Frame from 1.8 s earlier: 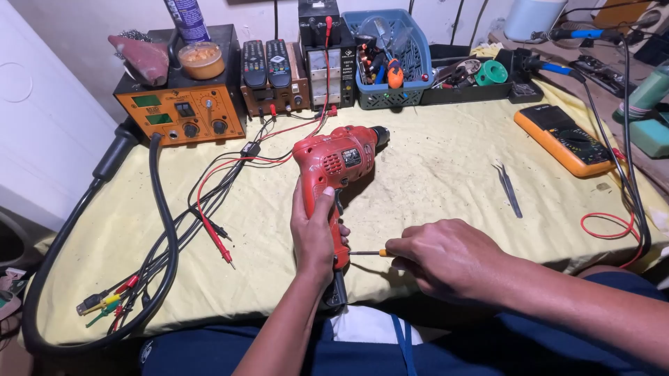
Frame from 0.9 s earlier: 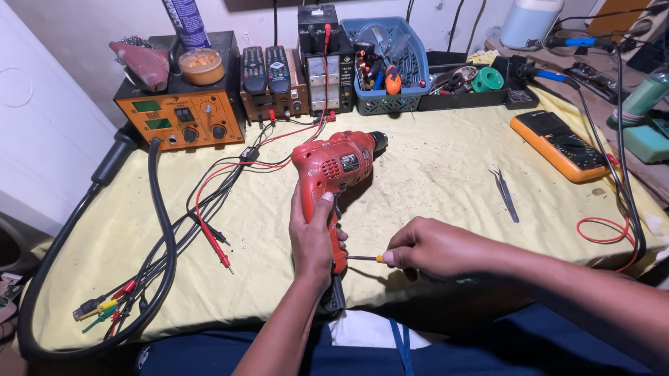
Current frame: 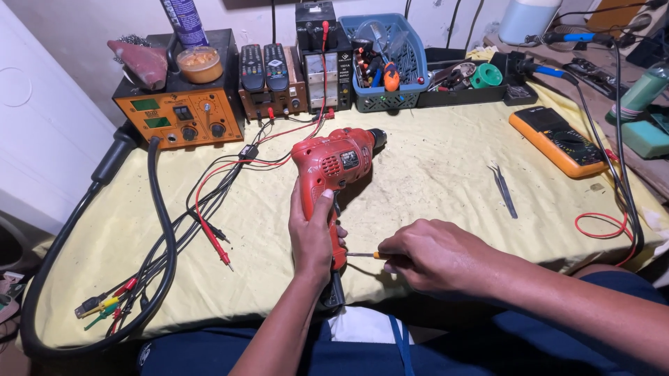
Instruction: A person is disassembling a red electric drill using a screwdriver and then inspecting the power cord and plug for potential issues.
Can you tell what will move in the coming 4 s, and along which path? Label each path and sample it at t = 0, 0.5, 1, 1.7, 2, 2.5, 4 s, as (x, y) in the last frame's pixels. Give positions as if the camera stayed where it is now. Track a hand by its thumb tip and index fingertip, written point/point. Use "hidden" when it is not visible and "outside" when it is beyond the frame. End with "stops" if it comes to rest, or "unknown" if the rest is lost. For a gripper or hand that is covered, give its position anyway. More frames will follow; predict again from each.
yellow-handled screwdriver: (386, 256) (390, 258) (386, 259) (386, 256) (387, 257) (387, 258) (434, 249)
left hand: (328, 191)/(305, 176) (330, 194)/(306, 177) (328, 196)/(304, 179) (330, 198)/(304, 181) (334, 197)/(307, 178) (333, 198)/(307, 181) (325, 197)/(320, 201)
right hand: (388, 264)/(395, 271) (390, 273)/(395, 263) (384, 254)/(400, 270) (387, 260)/(400, 267) (380, 251)/(393, 269) (391, 262)/(399, 268) (440, 258)/(428, 250)

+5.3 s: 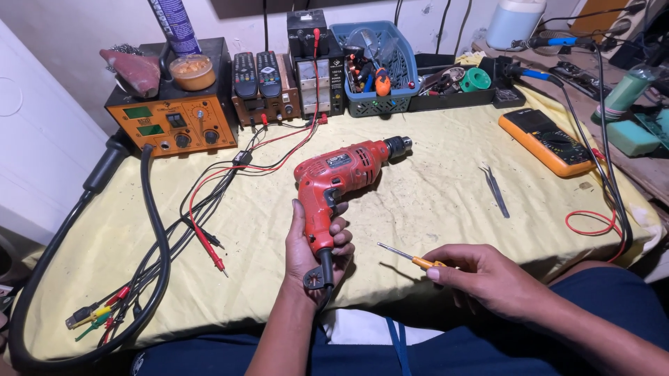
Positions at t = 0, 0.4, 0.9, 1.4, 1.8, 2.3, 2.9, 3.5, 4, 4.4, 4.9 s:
red electric drill: (329, 183) (331, 183) (334, 185) (338, 184) (343, 183) (348, 182) stops
yellow-handled screwdriver: (425, 264) (411, 254) (396, 255) (387, 243) (389, 253) (394, 263) stops
left hand: (297, 200)/(344, 207) (312, 197)/(347, 214) (346, 223)/(353, 218) (352, 227)/(355, 223) (355, 227)/(352, 226) (356, 225)/(352, 225) (359, 231)/(355, 226) stops
right hand: (428, 271)/(419, 274) (417, 264)/(405, 257) (407, 256)/(395, 257) (389, 246)/(393, 249) (397, 258)/(404, 262) (391, 265)/(397, 273) (416, 282)/(410, 276) (403, 283)/(403, 272) (393, 265)/(425, 276) (398, 282)/(404, 273) (394, 266)/(420, 281)

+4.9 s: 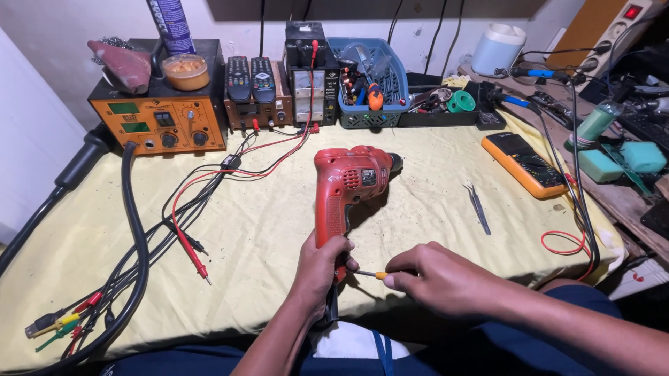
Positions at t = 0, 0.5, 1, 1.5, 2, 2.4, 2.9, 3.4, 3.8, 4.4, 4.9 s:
red electric drill: (344, 192) (334, 192) (337, 179) (331, 161) (340, 165) (345, 166) stops
yellow-handled screwdriver: (386, 277) (387, 273) (408, 281) (390, 231) (380, 242) (386, 249) (386, 251) (386, 247) (387, 247) (385, 241) (386, 241)
left hand: (350, 242)/(344, 237) (343, 240)/(341, 242) (351, 225)/(345, 223) (343, 186)/(342, 196) (318, 179)/(346, 200) (322, 180)/(349, 200) (326, 181)/(350, 201) stops
right hand: (384, 277)/(409, 292) (385, 270)/(395, 284) (414, 282)/(419, 295) (400, 235)/(387, 233) (391, 243)/(377, 241) (395, 256)/(384, 251) (396, 251)/(384, 249) (399, 243)/(389, 246) (398, 245)/(386, 248) (390, 245)/(386, 246) (388, 237)/(386, 248)

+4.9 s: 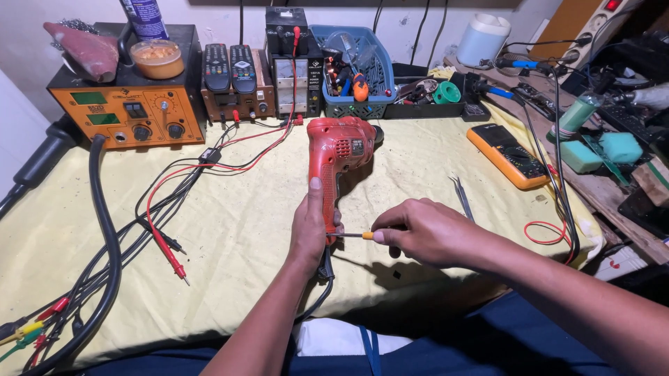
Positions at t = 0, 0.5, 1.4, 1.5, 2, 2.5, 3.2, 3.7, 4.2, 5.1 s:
right hand: (375, 232)/(373, 243) (375, 231)/(372, 243) (372, 243)/(373, 245) (370, 234)/(379, 254) (367, 231)/(373, 250) (374, 244)/(376, 243) (371, 244)/(368, 243) (379, 245)/(370, 241) (373, 249)/(359, 234) (375, 240)/(361, 230)

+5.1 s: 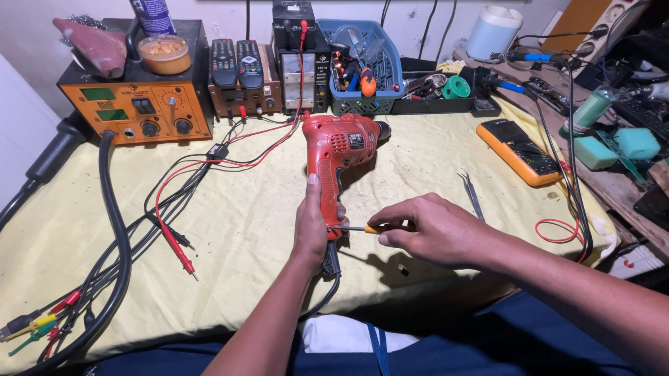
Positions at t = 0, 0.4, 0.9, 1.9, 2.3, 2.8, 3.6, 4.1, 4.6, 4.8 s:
right hand: (384, 236)/(370, 226) (383, 238)/(369, 226) (379, 236)/(374, 236) (380, 237)/(382, 242) (371, 225)/(374, 251) (373, 240)/(381, 245) (371, 239)/(380, 242) (383, 249)/(378, 237) (372, 226)/(373, 251) (375, 251)/(379, 238)

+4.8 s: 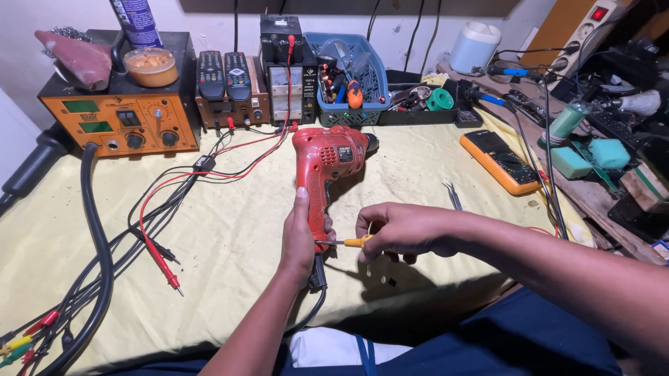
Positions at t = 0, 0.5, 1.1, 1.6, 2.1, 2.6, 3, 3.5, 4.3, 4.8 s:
yellow-handled screwdriver: (355, 242) (351, 243) (351, 240) (349, 241) (348, 244) (349, 245) (392, 229) (369, 243) (355, 237) (357, 237)
left hand: (302, 187)/(326, 203) (301, 187)/(324, 202) (302, 186)/(326, 200) (299, 186)/(324, 202) (303, 188)/(326, 202) (303, 185)/(326, 202) (301, 187)/(326, 206) (305, 191)/(320, 205) (314, 192)/(322, 208) (317, 193)/(324, 210)
right hand: (360, 261)/(364, 248) (356, 248)/(363, 253) (356, 249)/(358, 245) (352, 236)/(356, 249) (351, 241)/(359, 256) (355, 243)/(348, 255) (395, 227)/(400, 246) (374, 242)/(364, 244) (371, 245)/(371, 249) (366, 252)/(371, 246)

